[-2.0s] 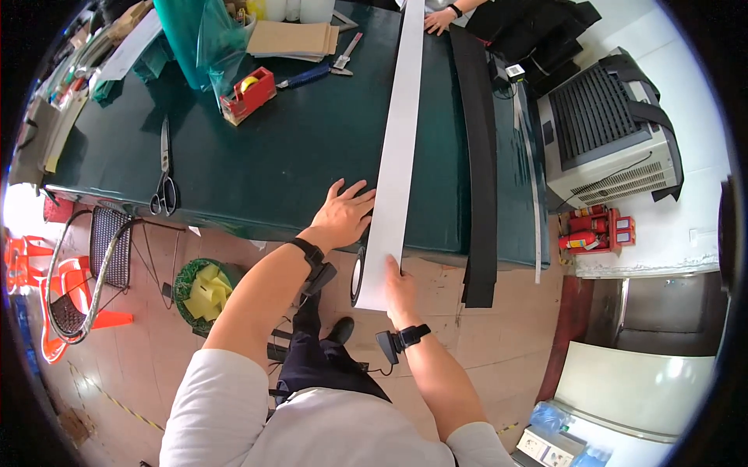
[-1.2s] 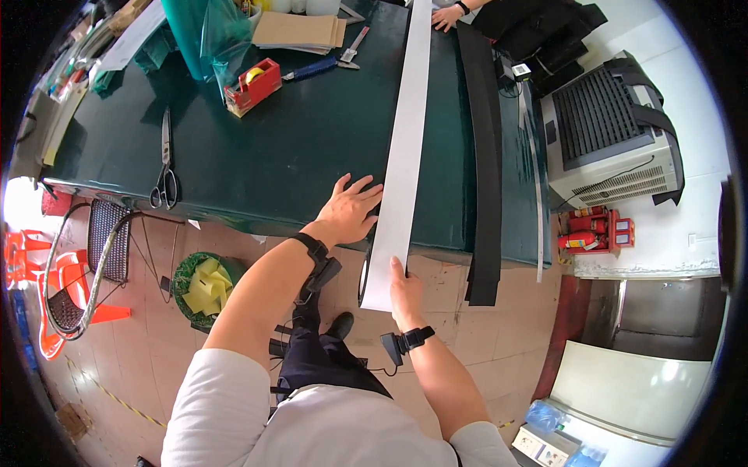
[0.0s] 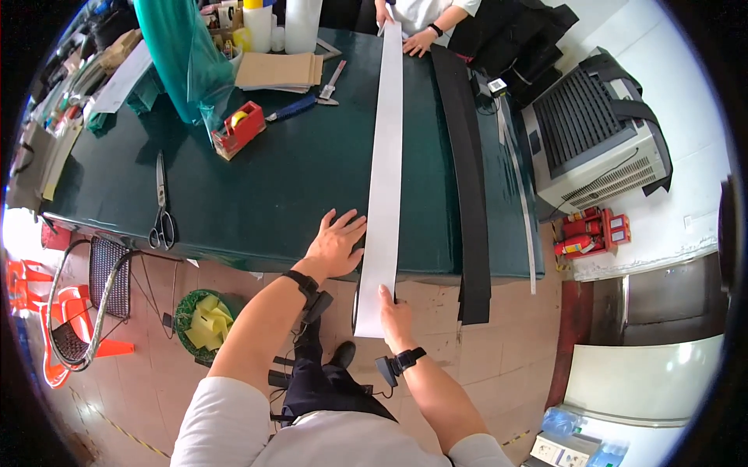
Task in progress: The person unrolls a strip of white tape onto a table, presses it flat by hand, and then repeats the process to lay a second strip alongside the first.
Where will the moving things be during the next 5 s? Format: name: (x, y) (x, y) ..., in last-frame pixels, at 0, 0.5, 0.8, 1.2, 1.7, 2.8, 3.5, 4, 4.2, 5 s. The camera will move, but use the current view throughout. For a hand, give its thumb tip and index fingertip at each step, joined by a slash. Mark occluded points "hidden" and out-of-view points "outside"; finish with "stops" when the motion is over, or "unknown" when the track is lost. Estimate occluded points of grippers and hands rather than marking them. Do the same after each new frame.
roll of wide white tape: (368, 313) (366, 314) (365, 317) (356, 326) (352, 328) (385, 311) (383, 303) (359, 328) (360, 327) (370, 319)
left hand: (358, 249)/(365, 223) (394, 260)/(395, 227) (399, 255)/(402, 227) (394, 154)/(389, 131) (392, 291)/(395, 256) (388, 317)/(358, 298) (386, 303)/(362, 295) (362, 289)/(375, 300) (358, 297)/(355, 301) (373, 307)/(351, 308)
right hand: (382, 287)/(382, 310) (378, 289)/(378, 313) (378, 296)/(378, 315) (369, 302)/(373, 318) (365, 296)/(365, 319) (402, 284)/(382, 292) (399, 301)/(386, 289) (376, 326)/(381, 312) (367, 340)/(372, 317) (373, 327)/(380, 312)

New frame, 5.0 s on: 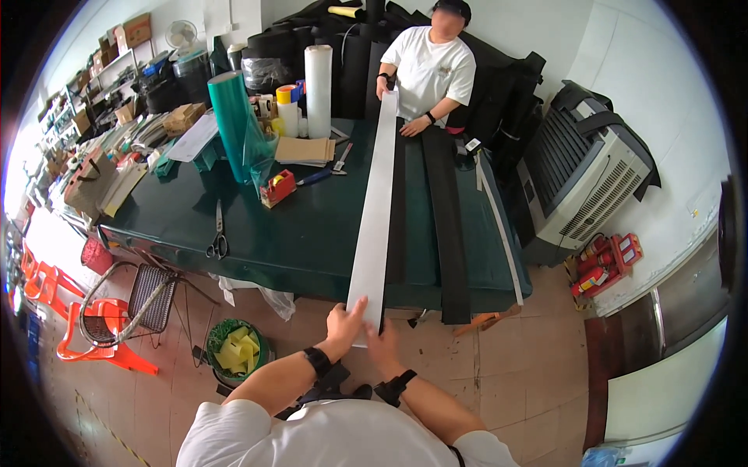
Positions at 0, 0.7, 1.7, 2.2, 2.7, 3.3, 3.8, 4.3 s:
roll of wide white tape: (366, 318) (368, 319) (377, 317) (380, 325) (393, 321) (387, 331) stops
left hand: (366, 302)/(353, 312) (367, 292)/(361, 308) (383, 328)/(361, 316) (381, 300)/(369, 309) (383, 305)/(376, 306) (377, 270)/(382, 256) (374, 273)/(381, 255) unknown
right hand: (367, 319)/(376, 316) (370, 324)/(380, 320) (398, 294)/(385, 302) (390, 308)/(388, 314) (410, 294)/(403, 314) (401, 306)/(398, 329) (390, 307)/(392, 331) (393, 307)/(394, 330)

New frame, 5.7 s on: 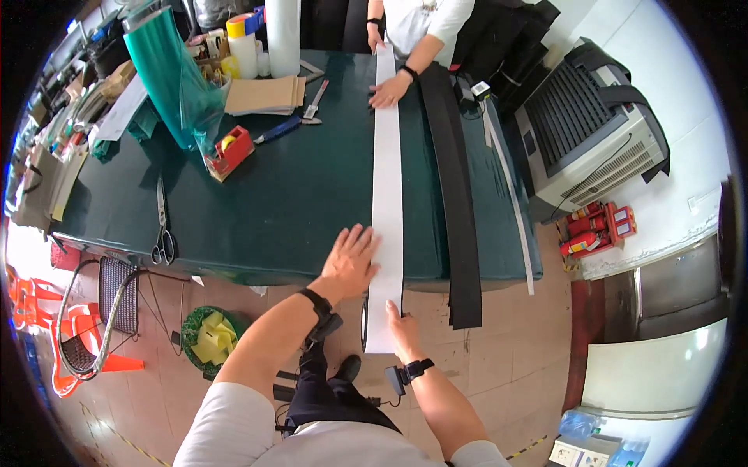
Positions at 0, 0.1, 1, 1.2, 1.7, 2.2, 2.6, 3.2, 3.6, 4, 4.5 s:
roll of wide white tape: (378, 328) (376, 328) (371, 330) (371, 330) (366, 309) (369, 320) (375, 333) (370, 341) (367, 325) (361, 335) (363, 314)
left hand: (379, 265)/(379, 235) (388, 272)/(390, 241) (390, 220)/(387, 198) (365, 270)/(353, 264) (366, 270)/(368, 284) (378, 332)/(355, 313) (375, 306)/(372, 312) (378, 329)/(365, 315) (380, 338)/(348, 323) (365, 300)/(364, 302) (380, 326)/(343, 314)
right hand: (388, 303)/(391, 326) (388, 302)/(391, 326) (381, 303)/(385, 327) (384, 303)/(382, 330) (370, 308)/(376, 304) (382, 298)/(379, 302) (377, 339)/(387, 327) (379, 329)/(384, 318) (389, 307)/(376, 303) (371, 331)/(380, 320) (387, 286)/(370, 301)

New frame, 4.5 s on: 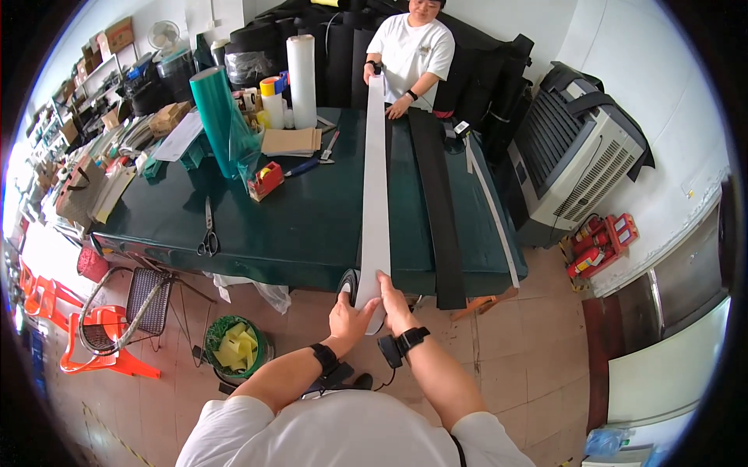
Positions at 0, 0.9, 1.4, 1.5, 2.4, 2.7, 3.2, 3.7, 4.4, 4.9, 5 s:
roll of wide white tape: (365, 297) (367, 307) (370, 309) (369, 310) (375, 317) (373, 309) (372, 316) (370, 305) (382, 322) (372, 318) (372, 316)
left hand: (376, 300)/(348, 297) (367, 285)/(349, 296) (371, 284)/(365, 291) (369, 279)/(366, 289) (375, 287)/(369, 304) (383, 312)/(362, 311) (372, 286)/(365, 307) (377, 306)/(356, 299) (362, 253)/(366, 244) stops
right hand: (382, 272)/(372, 292) (371, 289)/(377, 296) (377, 298)/(384, 299) (375, 304)/(383, 303) (379, 314)/(385, 309) (396, 283)/(383, 296) (381, 301)/(381, 304) (384, 285)/(378, 303) (396, 296)/(393, 319) (383, 293)/(385, 314) (383, 291)/(383, 313)

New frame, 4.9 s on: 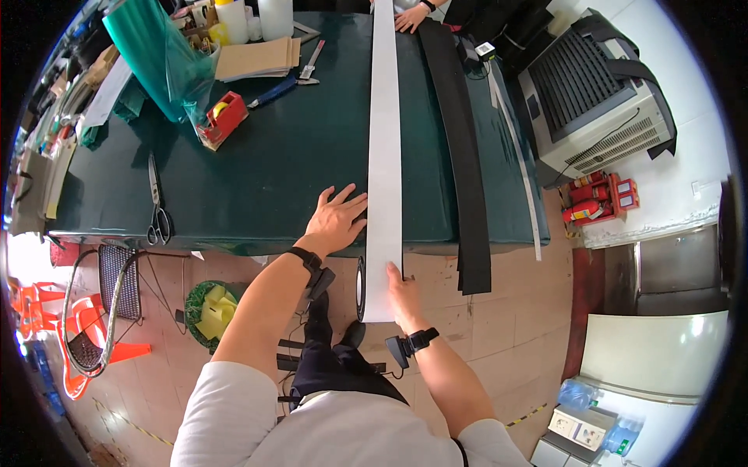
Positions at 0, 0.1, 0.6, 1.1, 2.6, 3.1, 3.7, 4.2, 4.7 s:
roll of wide white tape: (376, 293) (376, 291) (373, 292) (372, 290) (374, 294) (368, 298) (372, 302) (377, 298) (389, 309)
left hand: (363, 220)/(369, 201) (363, 221)/(369, 199) (359, 223)/(368, 201) (358, 224)/(368, 201) (405, 226)/(407, 197) (406, 143)/(402, 118) (358, 276)/(342, 285) (380, 267)/(366, 280) (393, 305)/(377, 291)
right hand: (390, 264)/(390, 285) (390, 262)/(389, 285) (385, 261)/(383, 290) (383, 262)/(386, 289) (386, 268)/(386, 294) (381, 272)/(384, 294) (382, 277)/(379, 301) (386, 298)/(384, 285) (405, 282)/(400, 278)

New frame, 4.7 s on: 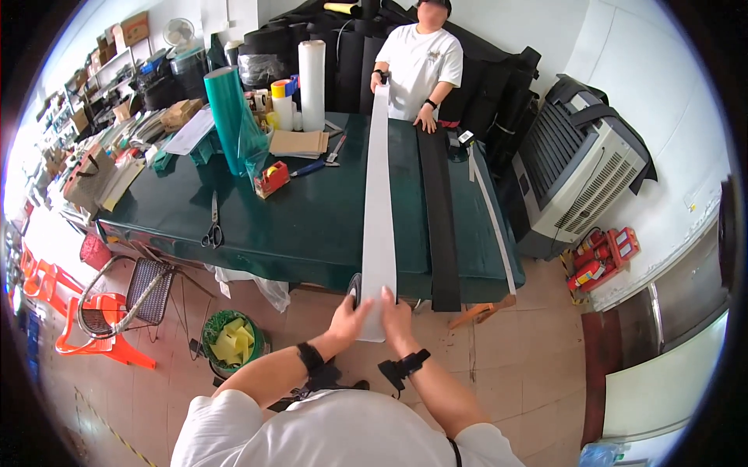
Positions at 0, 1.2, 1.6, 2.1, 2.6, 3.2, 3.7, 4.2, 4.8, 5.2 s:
left hand: (370, 297)/(363, 298) (360, 288)/(355, 296) (368, 325)/(350, 305) (368, 312)/(348, 309) (379, 292)/(360, 304) (365, 296)/(354, 303) (372, 318)/(348, 305) (369, 287)/(355, 299) (363, 277)/(339, 267) (374, 257)/(376, 263)
right hand: (384, 289)/(384, 295) (363, 317)/(373, 310) (380, 292)/(377, 304) (384, 289)/(370, 296) (378, 294)/(377, 308) (374, 296)/(376, 308) (393, 279)/(371, 290) (378, 298)/(372, 301) (385, 290)/(376, 307) (386, 293)/(382, 312)

